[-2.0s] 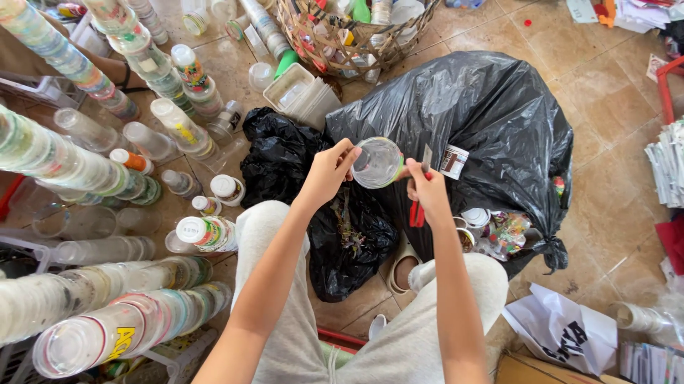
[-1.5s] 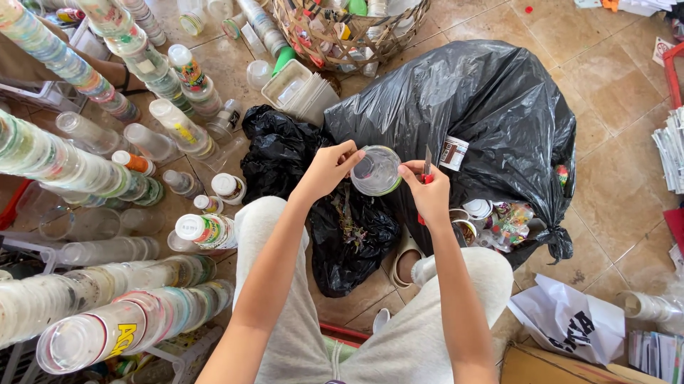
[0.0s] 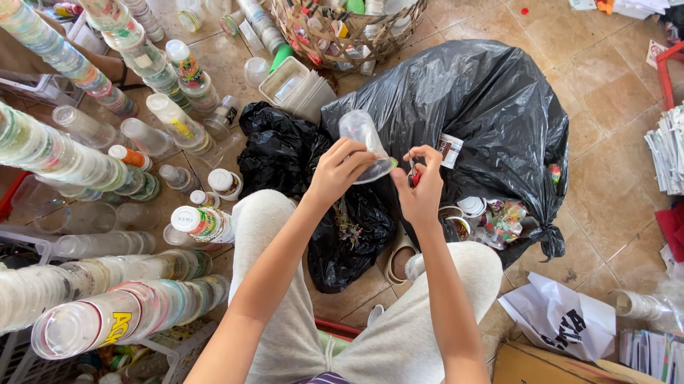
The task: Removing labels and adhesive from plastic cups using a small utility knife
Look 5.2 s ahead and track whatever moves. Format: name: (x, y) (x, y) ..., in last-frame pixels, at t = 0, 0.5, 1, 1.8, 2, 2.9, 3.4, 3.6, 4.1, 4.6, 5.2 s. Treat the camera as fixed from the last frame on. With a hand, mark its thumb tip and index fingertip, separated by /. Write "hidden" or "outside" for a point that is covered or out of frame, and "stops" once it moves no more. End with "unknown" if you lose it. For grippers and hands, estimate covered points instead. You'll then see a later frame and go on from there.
clear plastic cup: (364, 143) (347, 127) (350, 125) (354, 132) (356, 131) (372, 166) (374, 160) (379, 161) (377, 144) (341, 145) (383, 169)
red utility knife: (415, 176) (410, 193) (422, 186) (414, 184) (427, 189) (419, 176) (412, 178) (416, 179) (425, 190) (397, 181) (436, 193)
left hand: (375, 152)/(375, 159) (375, 158)/(372, 168) (372, 156)/(364, 172) (379, 163)/(369, 179) (376, 159)/(368, 175) (369, 143)/(355, 147) (357, 156)/(362, 129) (362, 159)/(362, 128) (360, 146)/(352, 123) (356, 138)/(347, 134) (375, 150)/(350, 153)
right hand: (399, 165)/(414, 154) (398, 165)/(409, 143) (426, 162)/(423, 142) (403, 161)/(425, 129) (423, 157)/(447, 129) (393, 163)/(399, 160) (390, 168)/(396, 167) (393, 169)/(399, 168) (396, 172)/(403, 179) (372, 153)/(376, 165) (428, 161)/(420, 175)

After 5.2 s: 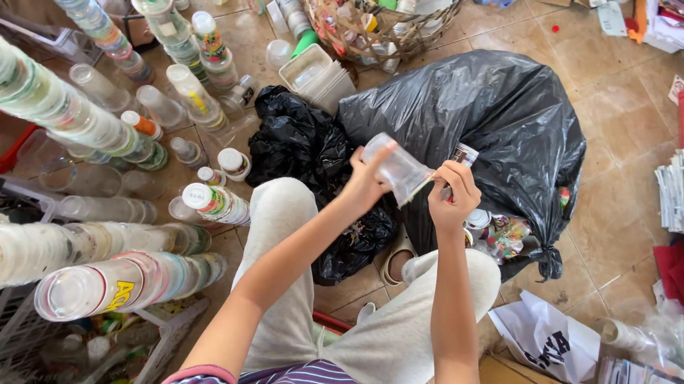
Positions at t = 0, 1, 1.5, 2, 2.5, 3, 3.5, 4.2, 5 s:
clear plastic cup: (397, 169) (380, 233) (383, 236) (389, 245) (404, 223) (412, 213) (390, 192) (388, 189) (401, 169)
red utility knife: (449, 196) (429, 216) (430, 214) (433, 216) (451, 218) (454, 217) (439, 212) (436, 204) (437, 193)
left hand: (390, 149)/(362, 150) (405, 191)/(409, 206) (401, 184)/(407, 210) (404, 192)/(415, 211) (399, 245)/(421, 183) (412, 243)/(426, 190) (394, 217)/(407, 168) (388, 212)/(403, 167) (396, 186)/(392, 186)
right hand: (444, 164)/(434, 177) (406, 193)/(406, 205) (403, 198)/(402, 209) (407, 204)/(405, 215) (421, 198)/(424, 211) (432, 190)/(427, 201) (409, 201)/(429, 200) (405, 196)/(429, 209) (402, 184)/(429, 198)

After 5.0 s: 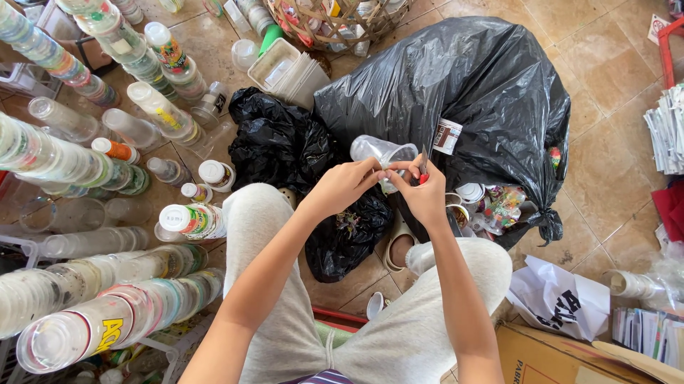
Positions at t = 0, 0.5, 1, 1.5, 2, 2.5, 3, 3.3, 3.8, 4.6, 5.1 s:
clear plastic cup: (383, 156) (385, 152) (374, 149) (384, 142) (388, 141) (397, 146) (395, 150) (394, 149) (375, 166) (357, 150) (373, 172)
red utility knife: (423, 176) (416, 180) (409, 177) (406, 174) (408, 167) (411, 171) (412, 172) (410, 176) (400, 182) (412, 180) (407, 172)
left hand: (380, 175)/(377, 175) (387, 173)/(374, 181) (385, 169)/(371, 177) (376, 162)/(376, 166) (376, 161)/(379, 166) (382, 157)/(385, 163) (383, 159)/(386, 165) (380, 160)/(384, 165) (383, 195)/(386, 133) (376, 170)/(373, 117) (375, 193)/(392, 139)
right hand: (387, 172)/(415, 182) (385, 170)/(405, 181) (387, 166)/(397, 170) (380, 157)/(404, 167) (380, 160)/(400, 167) (388, 157)/(406, 166) (389, 158)/(410, 167) (390, 158)/(411, 168) (378, 169)/(405, 169) (395, 156)/(390, 156) (382, 156)/(385, 164)

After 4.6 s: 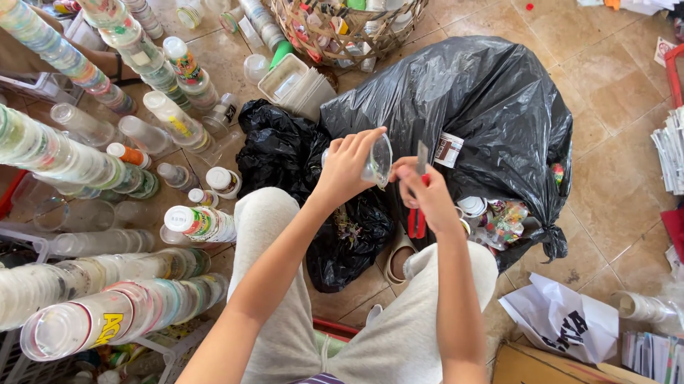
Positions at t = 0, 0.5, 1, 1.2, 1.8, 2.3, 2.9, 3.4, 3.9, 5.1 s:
clear plastic cup: (368, 160) (382, 182) (396, 191) (387, 176) (369, 147) (346, 157) (389, 152) (382, 146) (384, 148) (382, 152)
red utility knife: (420, 190) (415, 182) (456, 167) (456, 171) (417, 181) (392, 204) (419, 193) (426, 199) stops
left hand: (385, 180)/(384, 129) (383, 203)/(401, 150) (399, 206)/(404, 160) (392, 200)/(386, 146) (386, 167)/(355, 121) (360, 146)/(340, 139) (387, 175)/(384, 169) (380, 164)/(380, 169) (381, 166)/(378, 170) (379, 169)/(375, 172)
right hand: (404, 166)/(399, 166) (392, 166)/(394, 174) (440, 142)/(441, 146) (430, 158)/(433, 157) (411, 160)/(406, 148) (376, 194)/(394, 156) (405, 182)/(428, 146) (407, 176)/(443, 144) (406, 175)/(436, 140) (403, 185)/(428, 138)

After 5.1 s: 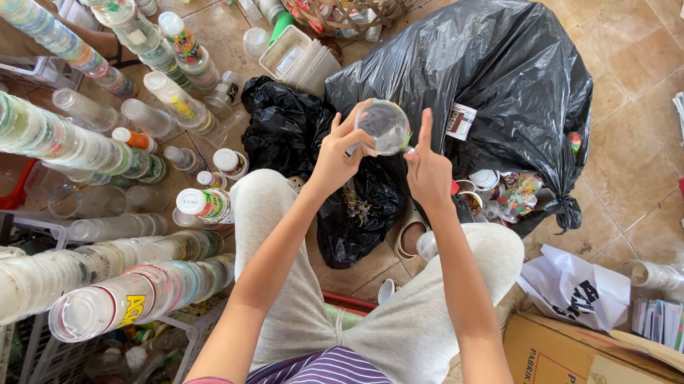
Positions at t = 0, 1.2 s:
red utility knife: (430, 171) (442, 163)
left hand: (378, 146)/(374, 150) (362, 151)/(355, 153)
right hand: (403, 162)/(429, 111) (425, 137)/(422, 142)

